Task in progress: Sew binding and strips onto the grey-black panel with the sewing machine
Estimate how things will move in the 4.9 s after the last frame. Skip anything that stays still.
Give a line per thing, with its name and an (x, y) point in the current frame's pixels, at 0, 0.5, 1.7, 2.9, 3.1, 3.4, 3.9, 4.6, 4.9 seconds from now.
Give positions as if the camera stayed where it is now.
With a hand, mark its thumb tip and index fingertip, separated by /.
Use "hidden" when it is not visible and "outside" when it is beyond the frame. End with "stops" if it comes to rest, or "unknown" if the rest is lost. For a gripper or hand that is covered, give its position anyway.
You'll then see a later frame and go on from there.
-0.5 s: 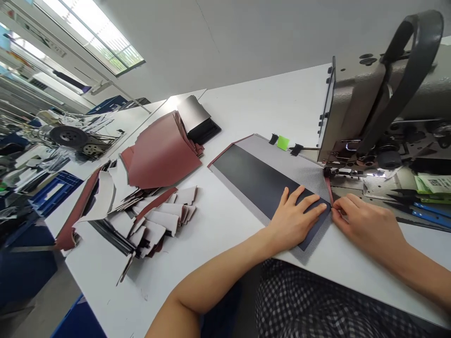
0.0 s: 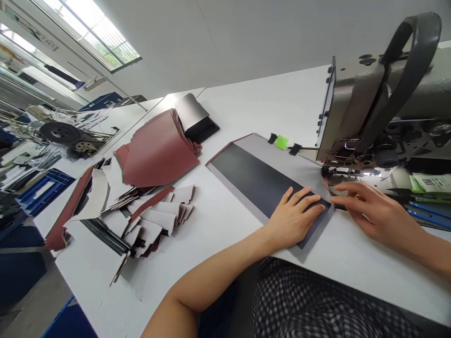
left hand: (315, 216)/(323, 210) (317, 216)/(320, 211) (335, 229)/(321, 211) (324, 216)/(325, 206) (325, 216)/(324, 208) (324, 218)/(327, 208) stops
right hand: (348, 205)/(331, 201) (338, 206)/(327, 206) (331, 205)/(329, 207) (332, 199)/(334, 205) (332, 200)/(327, 206) (332, 202)/(327, 207) (337, 203)/(334, 203) (338, 210)/(326, 207) (340, 212)/(328, 206)

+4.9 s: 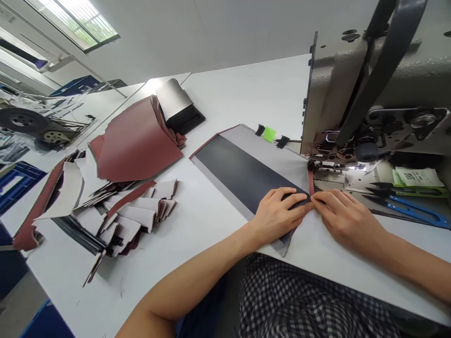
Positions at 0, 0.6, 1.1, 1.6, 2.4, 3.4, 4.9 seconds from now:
grey-black panel with red edging: (254, 178) (255, 163) (255, 151) (256, 151) (246, 177) (257, 182) (247, 166)
left hand: (305, 213)/(311, 206) (302, 193)/(307, 190) (302, 175)/(306, 174) (303, 176)/(305, 177) (310, 177)/(312, 179) (210, 176)/(202, 162) (295, 189)/(303, 187)
right hand: (323, 208)/(313, 202) (322, 193)/(309, 184) (323, 183)/(311, 175) (324, 181)/(310, 176) (325, 182)/(311, 174) (319, 194)/(309, 179) (331, 196)/(320, 179)

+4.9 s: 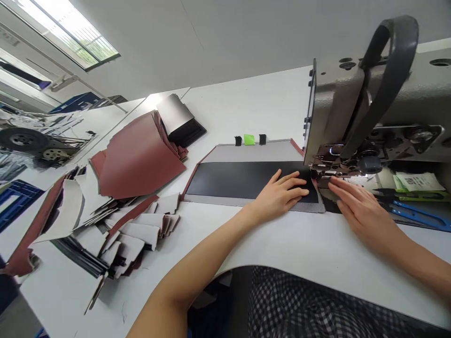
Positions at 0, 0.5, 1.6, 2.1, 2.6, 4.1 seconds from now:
grey-black panel with red edging: (251, 177) (252, 172) (250, 176) (250, 168) (253, 163) (254, 255)
left hand: (300, 197)/(307, 195) (263, 169)/(269, 166) (298, 201)/(310, 202) (294, 192)/(307, 194) (295, 189)/(307, 192) (303, 192)/(307, 185)
right hand: (336, 203)/(324, 186) (344, 206)/(328, 188) (338, 207)/(320, 198) (326, 198)/(310, 190) (331, 196)/(311, 190) (324, 197)/(310, 191)

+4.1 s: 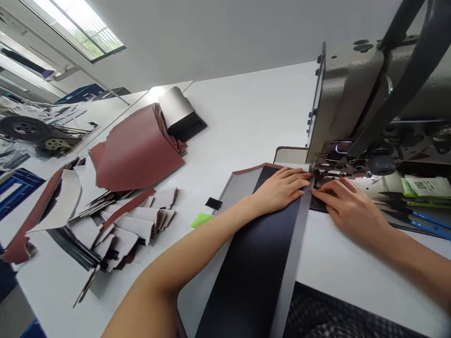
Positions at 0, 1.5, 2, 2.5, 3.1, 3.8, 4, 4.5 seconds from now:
grey-black panel with red edging: (248, 258) outside outside outside outside (242, 259) (246, 248) (263, 233)
long white strip: hidden hidden (45, 272) (60, 271) (262, 280) (281, 249) (284, 242) (291, 235)
left hand: (304, 192)/(308, 186) (129, 214)/(124, 212) (72, 274)/(63, 279) (35, 270)/(41, 281) (271, 199)/(289, 194) (287, 191)/(301, 182) (288, 190)/(300, 179) (290, 186)/(301, 178)

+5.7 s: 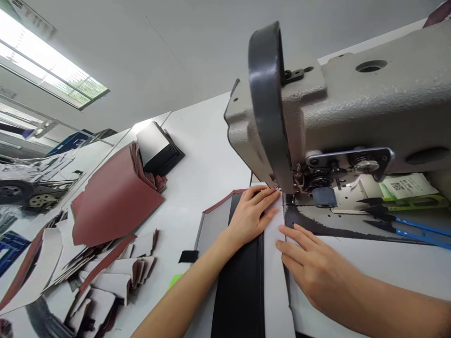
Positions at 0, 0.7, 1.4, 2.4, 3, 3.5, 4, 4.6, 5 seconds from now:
grey-black panel with red edging: (238, 277) (232, 280) (233, 283) (229, 281) (235, 284) (239, 283) (236, 266) (238, 276) (239, 277)
long white strip: (276, 268) (275, 270) (281, 273) (279, 273) (281, 275) (280, 277) (278, 265) (281, 277) (285, 279)
left hand: (276, 208)/(280, 196) (276, 206)/(280, 195) (288, 208)/(289, 197) (287, 205)/(290, 194) (285, 215)/(291, 208) (283, 218)/(293, 209) (283, 199)/(289, 196) (280, 264)/(291, 248) (286, 269)/(292, 251)
right hand: (296, 265)/(284, 260) (290, 264)/(286, 261) (300, 269)/(290, 263) (298, 258)/(289, 256) (301, 259)/(292, 260) (300, 268)/(291, 272) (300, 243)/(288, 241) outside/(298, 337) (322, 332)/(295, 321)

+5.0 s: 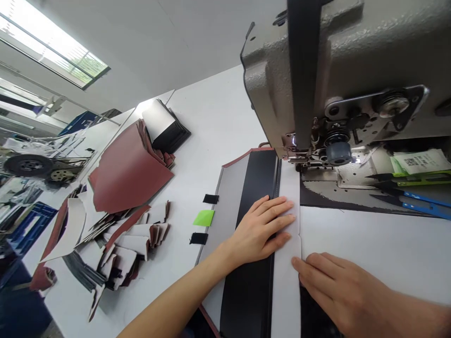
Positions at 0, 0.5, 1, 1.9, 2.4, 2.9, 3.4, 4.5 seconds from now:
grey-black panel with red edging: (245, 237) (247, 225) (250, 205) (252, 190) (251, 187) (254, 170) (253, 157) (256, 145)
long white strip: (287, 242) (288, 229) (288, 211) (289, 202) (287, 199) (287, 186) (287, 186) (290, 182)
left hand: (289, 234)/(295, 220) (290, 217)/(295, 208) (289, 187)/(296, 179) (276, 216)/(290, 206) (279, 216)/(295, 211) (285, 190)/(297, 186) (285, 179)/(294, 180) (290, 183)/(296, 176)
right hand: (318, 283)/(295, 275) (316, 265)/(298, 257) (311, 223)/(299, 223) (307, 257)/(295, 250) (313, 260)/(294, 247) (312, 225)/(297, 218) (310, 226)/(298, 226) (314, 198)/(300, 202)

